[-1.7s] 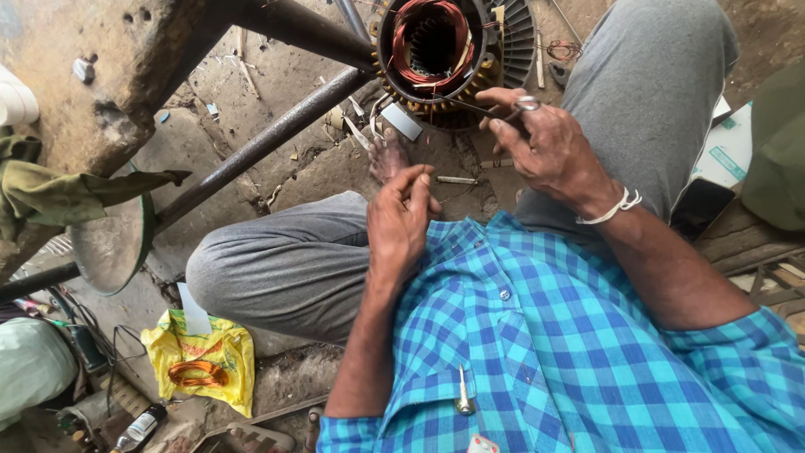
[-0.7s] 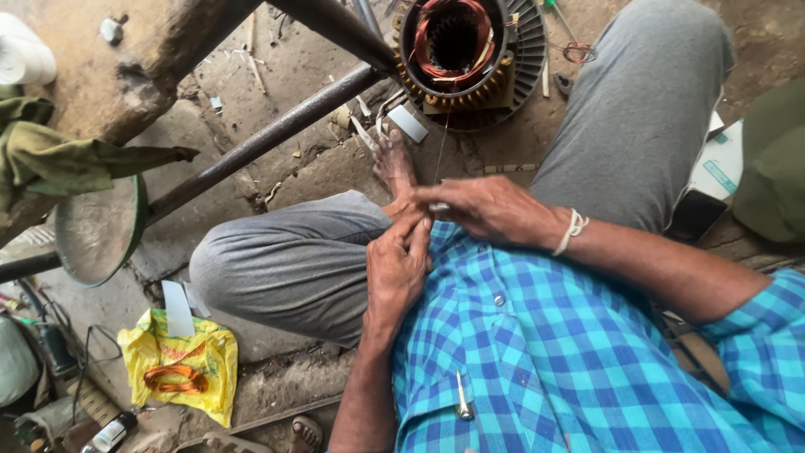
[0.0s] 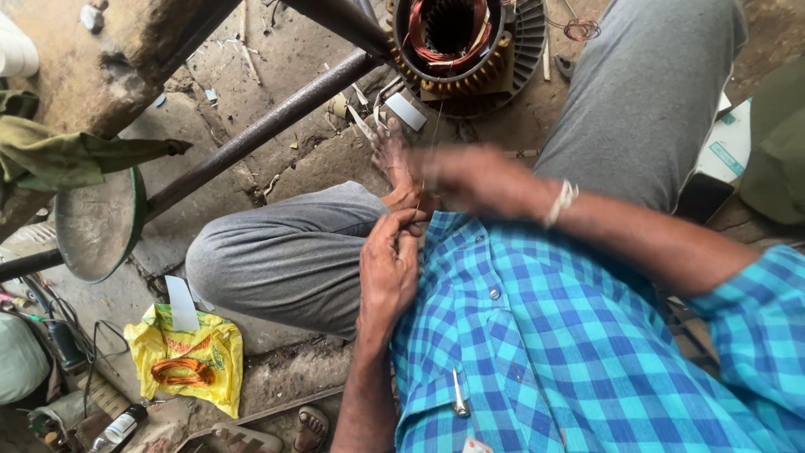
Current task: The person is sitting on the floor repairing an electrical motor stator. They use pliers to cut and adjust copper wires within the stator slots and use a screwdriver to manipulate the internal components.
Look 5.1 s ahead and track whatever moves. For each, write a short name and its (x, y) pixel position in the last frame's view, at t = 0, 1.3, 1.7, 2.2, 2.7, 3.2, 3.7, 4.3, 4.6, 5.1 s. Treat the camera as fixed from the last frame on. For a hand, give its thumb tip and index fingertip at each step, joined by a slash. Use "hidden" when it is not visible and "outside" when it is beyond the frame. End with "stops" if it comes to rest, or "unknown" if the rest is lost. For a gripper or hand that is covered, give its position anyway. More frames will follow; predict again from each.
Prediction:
metal scissors: hidden (400, 212) (443, 88) (450, 93) (449, 80) hidden hidden (541, 64) (532, 69) (521, 72)
twisted copper lead wire: (435, 136) (420, 137) (453, 143) (450, 145) (412, 136) (419, 130) (441, 119) (453, 119) (459, 120) (435, 119)
left hand: (407, 228)/(418, 212) (400, 227)/(412, 225) (446, 242)/(448, 226) (433, 235)/(440, 229) (381, 214)/(375, 216) (398, 223)/(399, 220) (403, 216)/(404, 203) (460, 217)/(455, 195) (375, 191)/(411, 168) (418, 201)/(428, 201)
right hand: (426, 168)/(402, 148) (419, 212)/(383, 186) (477, 101)/(447, 82) (472, 123)/(430, 91) (451, 102)/(437, 51) (453, 118)/(418, 81) (445, 182)/(399, 148) (534, 76)/(515, 41) (526, 84)/(508, 51) (519, 90)/(498, 56)

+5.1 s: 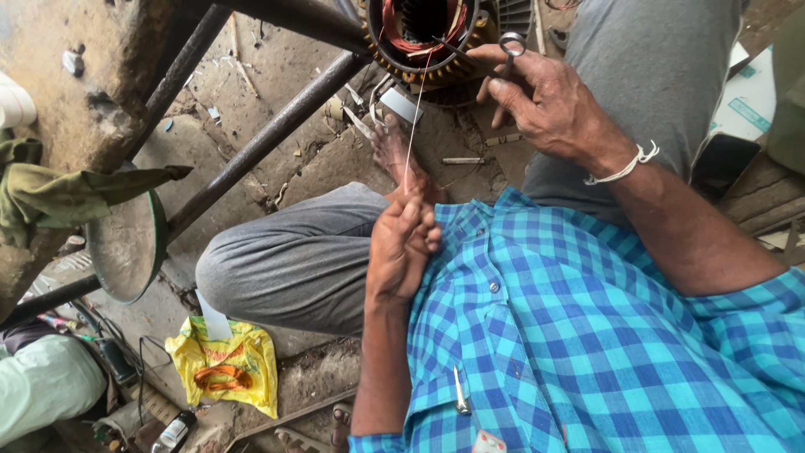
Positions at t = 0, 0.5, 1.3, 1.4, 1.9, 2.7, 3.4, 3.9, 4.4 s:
metal scissors: (496, 65) (471, 63) (434, 216) (430, 231) (434, 161) (430, 180) (495, 59) (426, 106) (412, 120)
twisted copper lead wire: (415, 123) (435, 126) (422, 148) (423, 163) (418, 169) (399, 167) (381, 166) (438, 149) (427, 164)
left hand: (409, 206)/(420, 204) (433, 208)/(441, 192) (430, 243)/(426, 225) (430, 245)/(429, 239) (425, 246)/(436, 235) (407, 243)/(421, 229) (386, 222)/(389, 208) (469, 236)/(479, 218) (444, 247)/(447, 229)
right hand: (496, 84)/(470, 52) (481, 86)/(456, 60) (446, 181)/(409, 179) (464, 232)/(418, 222) (438, 188)/(402, 176) (443, 192)/(395, 182) (495, 72)/(467, 46) (459, 108)/(429, 97) (443, 129)/(408, 123)

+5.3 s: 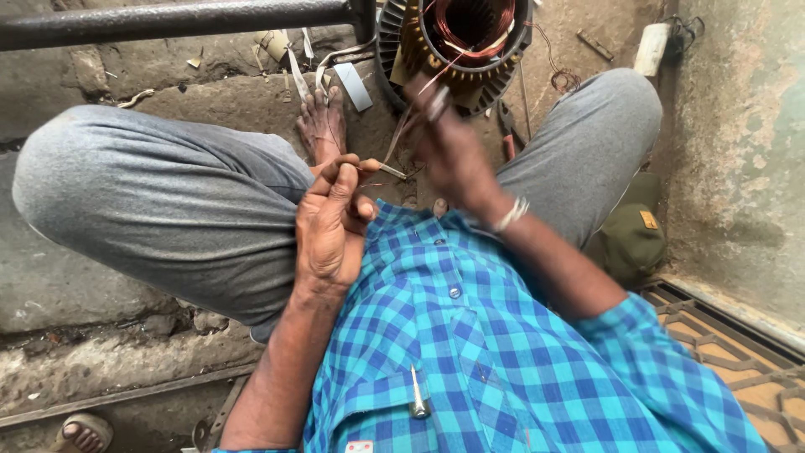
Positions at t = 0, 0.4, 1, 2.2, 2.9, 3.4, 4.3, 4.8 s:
metal scissors: (430, 103) (437, 110) (448, 120) hidden (410, 166) (384, 183) (442, 197) (470, 138)
twisted copper lead wire: (409, 113) (422, 131) (422, 153) (444, 129) (433, 121) (416, 115) (466, 128) (435, 119)
left hand: (345, 172)/(352, 162) (384, 193)/(390, 182) (415, 206)/(417, 179) (397, 220)/(404, 208) (392, 209)/(405, 209) (366, 192)/(378, 187) (437, 225)/(434, 222) (395, 207)/(408, 207)
right hand: (418, 141)/(413, 88) (449, 114)/(429, 70) (447, 149)/(435, 100) (437, 188)/(410, 154) (418, 175)/(395, 140) (403, 201)/(379, 160) (477, 204)/(449, 185) (442, 160)/(427, 132)

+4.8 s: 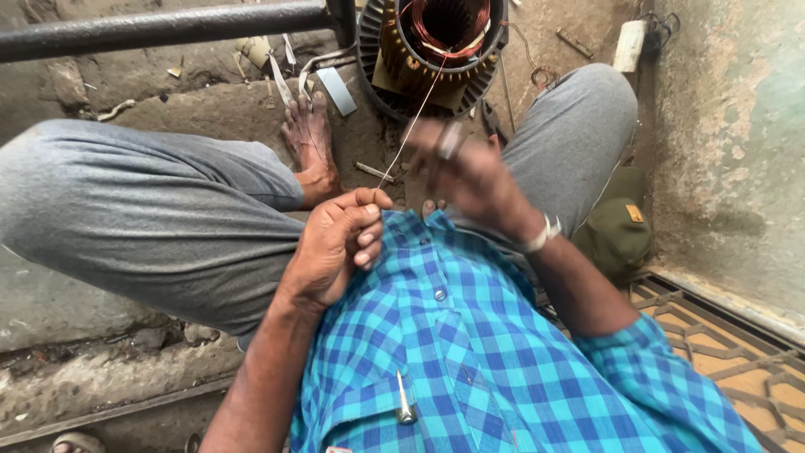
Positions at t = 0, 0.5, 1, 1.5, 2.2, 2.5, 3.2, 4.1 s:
metal scissors: (445, 141) (496, 102) (496, 82) (458, 120) (421, 158) (424, 123) (486, 111) (530, 84)
twisted copper lead wire: (414, 123) (387, 111) (459, 129) (427, 124) outside stops
left hand: (376, 212)/(389, 212) (334, 172)/(337, 148) (477, 221)/(500, 210) (398, 209)/(406, 197) (372, 212)/(374, 198) (382, 142)/(375, 114) (386, 57)/(377, 45) outside
right hand: (420, 163)/(402, 137) (490, 117)/(487, 80) (502, 104)/(490, 81) (442, 152)/(424, 107) (420, 170)/(408, 161) (437, 146)/(440, 138) (481, 113)/(477, 106) (521, 81)/(514, 79)

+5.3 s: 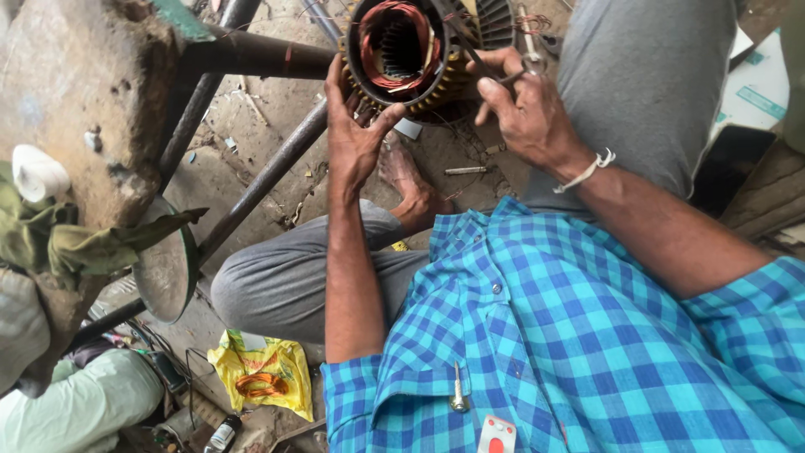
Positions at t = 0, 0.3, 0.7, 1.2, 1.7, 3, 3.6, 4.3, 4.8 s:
metal scissors: (501, 76) (490, 86) (517, 54) (533, 38) (530, 40) (498, 97) (461, 148) (470, 141) (510, 119)
motor stator with copper windings: (402, 50) (402, 57) (420, 65) (416, 61) (410, 69) stops
thin copper wire strand: hidden hidden hidden hidden (378, 108) (406, 164) (437, 170) (440, 176) (423, 190)
left hand: (408, 113)/(335, 57) (411, 107)/(341, 63) (421, 129)/(377, 119) (455, 112)/(458, 109) (387, 125)/(398, 121) (379, 215)/(382, 212) (429, 195)/(426, 182) (385, 183)/(403, 179) (335, 182)/(347, 177)
right hand: (482, 81)/(474, 67) (476, 89)/(463, 54) (506, 47)/(489, 32) (534, 25)/(504, 32) (545, 28)/(513, 32) (473, 107)/(470, 106) (437, 154)/(443, 169) (454, 130)/(448, 145) (475, 118)/(469, 127)

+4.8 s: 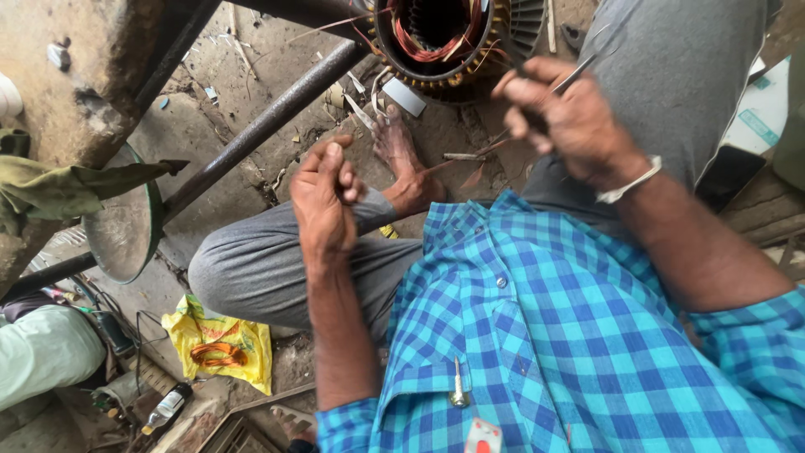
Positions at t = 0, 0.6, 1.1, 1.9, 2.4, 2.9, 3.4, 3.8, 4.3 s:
metal scissors: (543, 96) (513, 158) (560, 94) (491, 187) (480, 187) (472, 190) (462, 187) (508, 125) (495, 102)
thin copper wire strand: (434, 166) (460, 219) (269, 154) hidden hidden hidden hidden hidden hidden
left hand: (335, 147)/(348, 142) (365, 211)/(398, 203) (295, 154)/(290, 131) (410, 60)/(305, 20) (314, 47)/(335, 71) (339, 96)/(304, 85) (421, 92)/(401, 68) (401, 75)/(390, 72) (391, 126)/(393, 125)
right hand: (505, 90)/(495, 100) (487, 162)/(464, 166) (526, 93)/(509, 100) (484, 190)/(470, 174) (477, 191)/(465, 177) (468, 188)/(455, 174) (463, 178)/(448, 160) (489, 131)/(483, 71) (490, 110)/(480, 88)

